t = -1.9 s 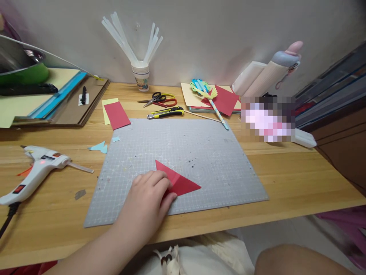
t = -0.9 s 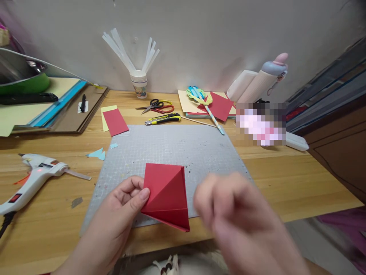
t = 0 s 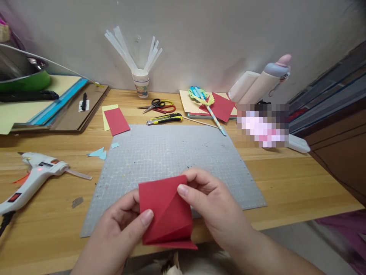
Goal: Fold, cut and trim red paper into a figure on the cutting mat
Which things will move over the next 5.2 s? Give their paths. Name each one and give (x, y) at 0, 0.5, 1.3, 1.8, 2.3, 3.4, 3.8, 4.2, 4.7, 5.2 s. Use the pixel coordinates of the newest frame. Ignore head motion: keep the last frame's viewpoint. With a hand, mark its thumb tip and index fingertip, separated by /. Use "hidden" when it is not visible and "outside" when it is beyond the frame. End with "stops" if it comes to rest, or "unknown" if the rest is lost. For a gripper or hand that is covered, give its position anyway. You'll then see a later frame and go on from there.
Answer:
folded red paper: (166, 212) (162, 189) (164, 194) (162, 196) (162, 195) (157, 208) (163, 223) (163, 215) (164, 219) (157, 228)
left hand: (158, 207)/(157, 205) (145, 206)/(156, 204) (158, 218)/(165, 206) (153, 226)/(160, 197) (150, 233)/(158, 206) (141, 213)/(151, 207) (155, 209)/(156, 193) (157, 203)/(157, 204) (147, 201)/(147, 195) (148, 202)/(150, 209)
right hand: (179, 187)/(179, 191) (194, 193)/(181, 196) (197, 201)/(183, 199) (186, 214)/(172, 210) (178, 227)/(168, 226) (195, 214)/(176, 191) (166, 213)/(163, 230) (171, 226)/(169, 223) (173, 224)/(162, 219) (173, 236)/(164, 239)

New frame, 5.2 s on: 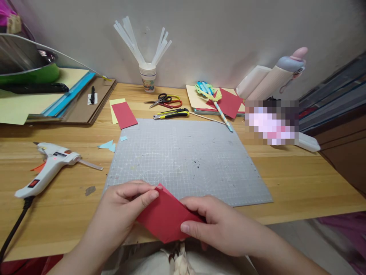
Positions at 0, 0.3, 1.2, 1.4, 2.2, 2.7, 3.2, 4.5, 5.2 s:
folded red paper: (168, 216) (170, 225) (170, 230) (170, 230) (177, 201) (183, 185) (185, 183) (186, 179) (180, 163)
left hand: (159, 191)/(160, 199) (165, 201)/(165, 207) (165, 203)/(152, 211) (166, 203)/(152, 211) (157, 179)/(159, 173) (179, 197)/(178, 210) (176, 193)/(175, 168) (171, 232)/(193, 221) (171, 157)/(167, 162)
right hand: (182, 224)/(174, 226) (174, 209)/(169, 226) (177, 214)/(178, 236) (176, 214)/(177, 235) (179, 182)/(190, 194) (183, 160)/(186, 169) (183, 157)/(187, 165) (183, 155)/(188, 164) (182, 144)/(184, 151)

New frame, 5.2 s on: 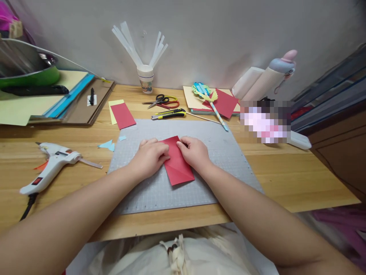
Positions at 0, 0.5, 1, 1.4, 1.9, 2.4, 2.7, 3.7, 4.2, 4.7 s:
folded red paper: (177, 161) (176, 163) (179, 162) (180, 144) (172, 173) (169, 176) (169, 176) (171, 181) (167, 174) (168, 169)
left hand: (168, 156)/(164, 161) (169, 174)/(163, 183) (176, 167)/(178, 162) (170, 158)/(162, 143) (160, 154)/(158, 158) (165, 155)/(162, 163) (165, 154)/(163, 162) (168, 158)/(157, 170) (161, 150)/(153, 163) (156, 145)/(151, 155)
right hand: (179, 143)/(180, 151) (179, 143)/(181, 151) (179, 143)/(180, 150) (193, 132)/(193, 140) (186, 153)/(175, 159) (170, 157)/(163, 159) (170, 159)/(163, 158) (172, 154)/(170, 165) (168, 165)/(167, 173) (170, 162)/(166, 166)

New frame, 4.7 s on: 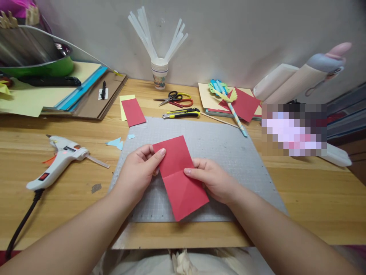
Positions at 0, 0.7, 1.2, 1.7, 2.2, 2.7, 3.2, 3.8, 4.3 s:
folded red paper: (180, 177) (202, 195) (194, 204) (185, 160) (182, 150) (187, 160) (186, 154) (181, 158) (178, 154)
left hand: (168, 149)/(161, 159) (182, 181)/(179, 180) (188, 189)/(182, 195) (163, 165)/(173, 165) (159, 159)/(171, 159) (168, 169)/(181, 167) (182, 169)/(172, 177) (180, 166)/(179, 172) (174, 158)/(170, 167)
right hand: (183, 170)/(177, 173) (196, 172)/(190, 169) (187, 179)/(189, 182) (192, 175)/(177, 173) (190, 180)/(174, 172) (186, 167)/(181, 183) (195, 162)/(198, 151) (195, 161)/(198, 161) (215, 149)/(205, 168)

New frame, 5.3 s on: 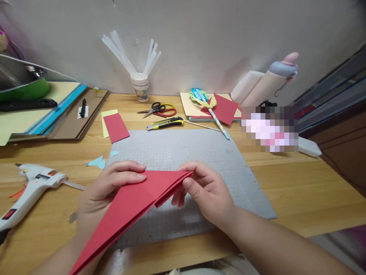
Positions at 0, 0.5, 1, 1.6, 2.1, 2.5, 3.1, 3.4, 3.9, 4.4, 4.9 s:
folded red paper: (139, 199) (153, 166) (163, 172) (166, 171) (168, 183) (169, 190) (178, 206) (178, 200) (177, 217) (177, 212) (175, 209)
right hand: (183, 179)/(178, 177) (175, 170)/(175, 177) (169, 176)/(160, 180) (169, 174)/(166, 183) (172, 177)/(172, 175) (173, 181)/(174, 179) (194, 234)/(187, 235) (198, 230)/(184, 227) (200, 235)/(183, 231) (191, 218)/(190, 227) (186, 206)/(191, 217)

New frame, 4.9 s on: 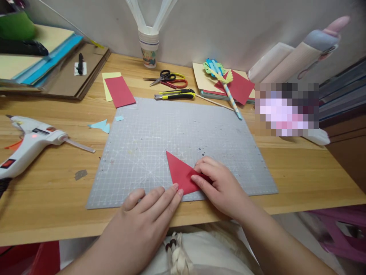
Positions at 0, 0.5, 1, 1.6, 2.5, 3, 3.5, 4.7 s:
right hand: (194, 174)/(198, 184) (195, 210)/(189, 201) (194, 202)/(189, 201) (188, 186)/(190, 194) (188, 181)/(191, 188) (187, 183)/(191, 189) (188, 179)/(192, 185) (195, 170)/(201, 179)

